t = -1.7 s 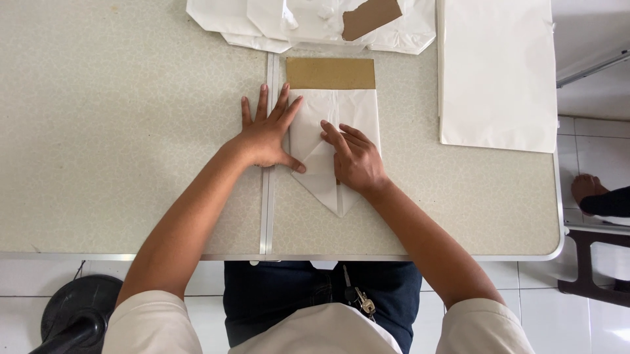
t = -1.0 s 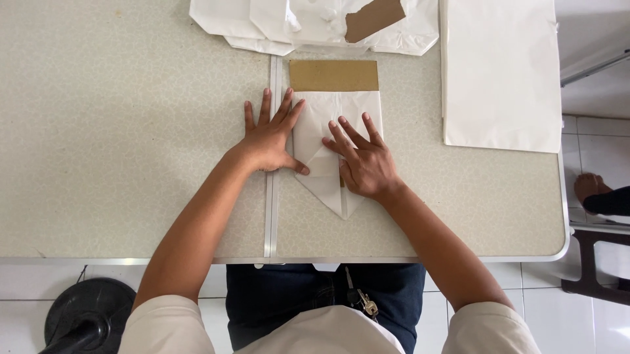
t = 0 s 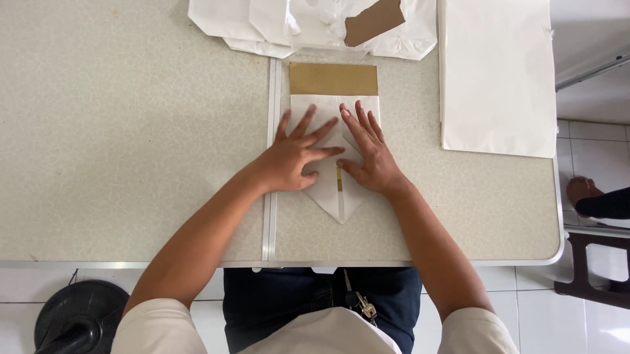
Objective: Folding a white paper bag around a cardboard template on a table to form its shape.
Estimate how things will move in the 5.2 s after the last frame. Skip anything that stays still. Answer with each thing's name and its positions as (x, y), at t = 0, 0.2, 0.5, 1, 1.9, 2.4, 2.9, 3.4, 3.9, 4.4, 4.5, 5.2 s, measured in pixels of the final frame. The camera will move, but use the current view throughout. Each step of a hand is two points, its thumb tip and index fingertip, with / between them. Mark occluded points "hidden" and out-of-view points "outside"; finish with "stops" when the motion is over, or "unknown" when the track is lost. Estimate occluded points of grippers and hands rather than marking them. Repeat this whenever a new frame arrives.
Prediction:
left hand: (315, 178)/(343, 151) (324, 173)/(349, 155) (339, 192)/(353, 153) (343, 187)/(352, 153) (341, 184)/(351, 152) (343, 185)/(352, 151) (341, 185)/(351, 148) (340, 185)/(339, 130) (336, 171)/(328, 127) (332, 166)/(327, 130) (330, 164)/(328, 129) (325, 175)/(323, 118)
right hand: (338, 160)/(341, 113) (340, 163)/(341, 116) (362, 191)/(367, 131) (348, 218)/(345, 187) (327, 204)/(347, 182) (340, 217)/(346, 188) (348, 223)/(348, 190) (352, 207)/(351, 183) (345, 170)/(349, 152) stops

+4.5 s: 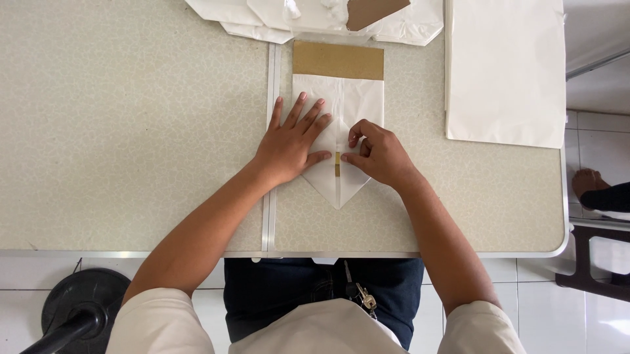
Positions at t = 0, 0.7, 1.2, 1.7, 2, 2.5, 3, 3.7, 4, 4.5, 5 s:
left hand: (332, 154)/(329, 118) (326, 165)/(324, 107) (328, 162)/(320, 129) (332, 147)/(318, 127) (332, 143)/(321, 125) (332, 144)/(327, 133) (330, 145)/(325, 149) (324, 150)/(324, 143) (325, 152)/(323, 153) (326, 138)/(330, 120) (334, 156)/(334, 148)
right hand: (351, 159)/(354, 143) (351, 157)/(354, 143) (351, 155)/(355, 132) (350, 150)/(344, 124) (350, 149)/(350, 115) (349, 149)/(354, 108) (352, 150)/(347, 120) (351, 151)/(344, 132) (350, 154)/(342, 134) (352, 138)/(353, 118) (356, 142)/(345, 122)

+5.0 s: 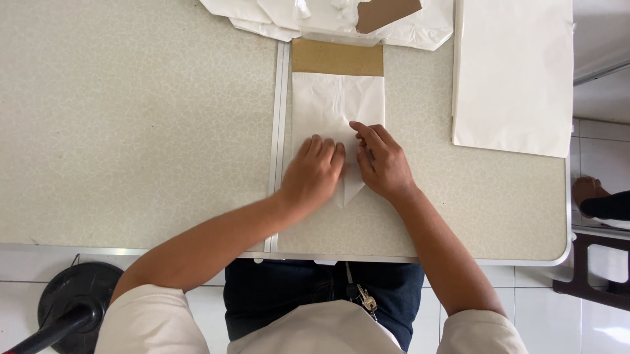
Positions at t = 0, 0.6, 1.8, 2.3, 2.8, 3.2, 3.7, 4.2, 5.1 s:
left hand: (340, 160)/(340, 151) (366, 199)/(350, 146) stops
right hand: (362, 145)/(352, 125) (353, 148)/(338, 123) (322, 43)/(336, 5) (294, 31)/outside (298, 25)/outside (363, 131)/(351, 114) (353, 141)/(340, 121) (357, 143)/(343, 124) (352, 139)/(339, 113)

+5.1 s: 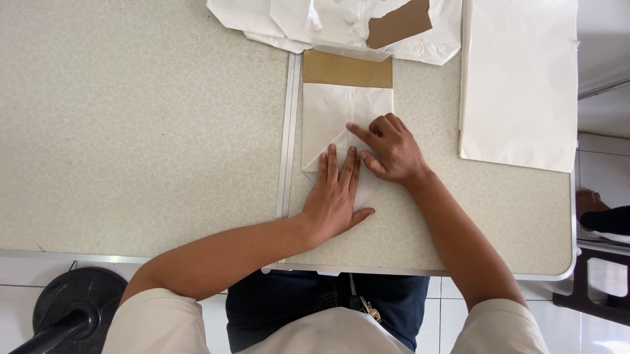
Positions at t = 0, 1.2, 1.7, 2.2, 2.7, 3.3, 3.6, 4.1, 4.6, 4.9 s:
right hand: (361, 151)/(349, 125) (361, 237)/(349, 209) (360, 244)/(348, 210) (367, 241)/(356, 206) (367, 234)/(352, 207) (366, 236)/(352, 215) (364, 239)/(348, 216) (364, 235)/(350, 209) (365, 233)/(353, 205) (362, 239)/(348, 220)

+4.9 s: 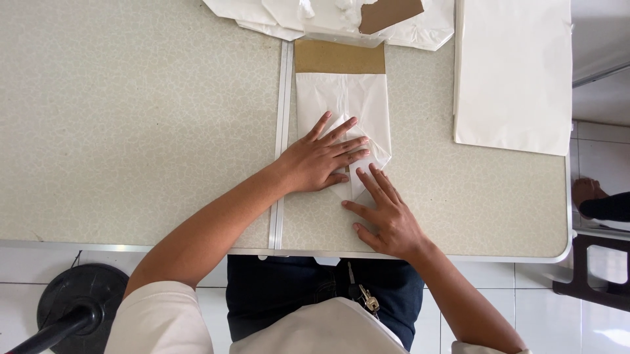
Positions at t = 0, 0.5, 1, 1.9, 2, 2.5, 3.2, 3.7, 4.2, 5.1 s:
white paper bag: (344, 131) (343, 131) (343, 131) (345, 139) (345, 140) (337, 179) (340, 165) (342, 163) (340, 185) (343, 185)
brown cardboard template: (340, 58) (340, 58) (342, 57) (361, 69) (360, 69) (341, 103) (344, 91) (345, 91) (345, 112) (350, 111)
left hand: (349, 179)/(369, 153) (328, 190)/(338, 152) (319, 188)/(321, 167) (308, 200)/(320, 176) (306, 208)/(324, 176) (307, 262)/(319, 219) (316, 216)/(323, 198) (319, 220)/(322, 198) (321, 259)/(323, 223) (334, 259)/(328, 226)
right hand: (356, 223)/(342, 205) (375, 175)/(370, 156) (370, 182)/(362, 160) (354, 208)/(346, 185) (344, 225)/(341, 185) (342, 266)/(338, 219) (366, 214)/(352, 201) (352, 220)/(342, 208) (334, 258)/(331, 231) (343, 254)/(332, 255)

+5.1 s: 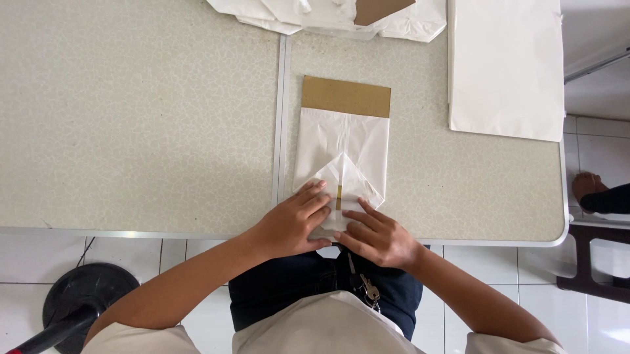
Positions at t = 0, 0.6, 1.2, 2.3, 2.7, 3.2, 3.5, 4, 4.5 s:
white paper bag: (342, 170) (343, 166) (341, 150) (342, 126) (344, 121) (343, 121) (343, 121) (343, 121) (346, 126)
brown cardboard template: (346, 96) (347, 95) (343, 79) (347, 55) (345, 50) (342, 49) (342, 49) (342, 49) (349, 54)
left hand: (334, 244)/(328, 211) (331, 224)/(332, 212) (327, 202)/(334, 195) (323, 187)/(329, 177) (324, 181)/(337, 171) (323, 184)/(331, 172) (322, 139)/(331, 119) (329, 134)/(329, 135) (334, 143)/(333, 146)
right hand: (343, 236)/(332, 235) (348, 231)/(336, 236) (350, 202)/(336, 193) (349, 187)/(341, 174) (351, 181)/(351, 139) (357, 131)/(374, 70) (356, 131)/(368, 77) (358, 134)/(355, 101) (361, 140)/(350, 126)

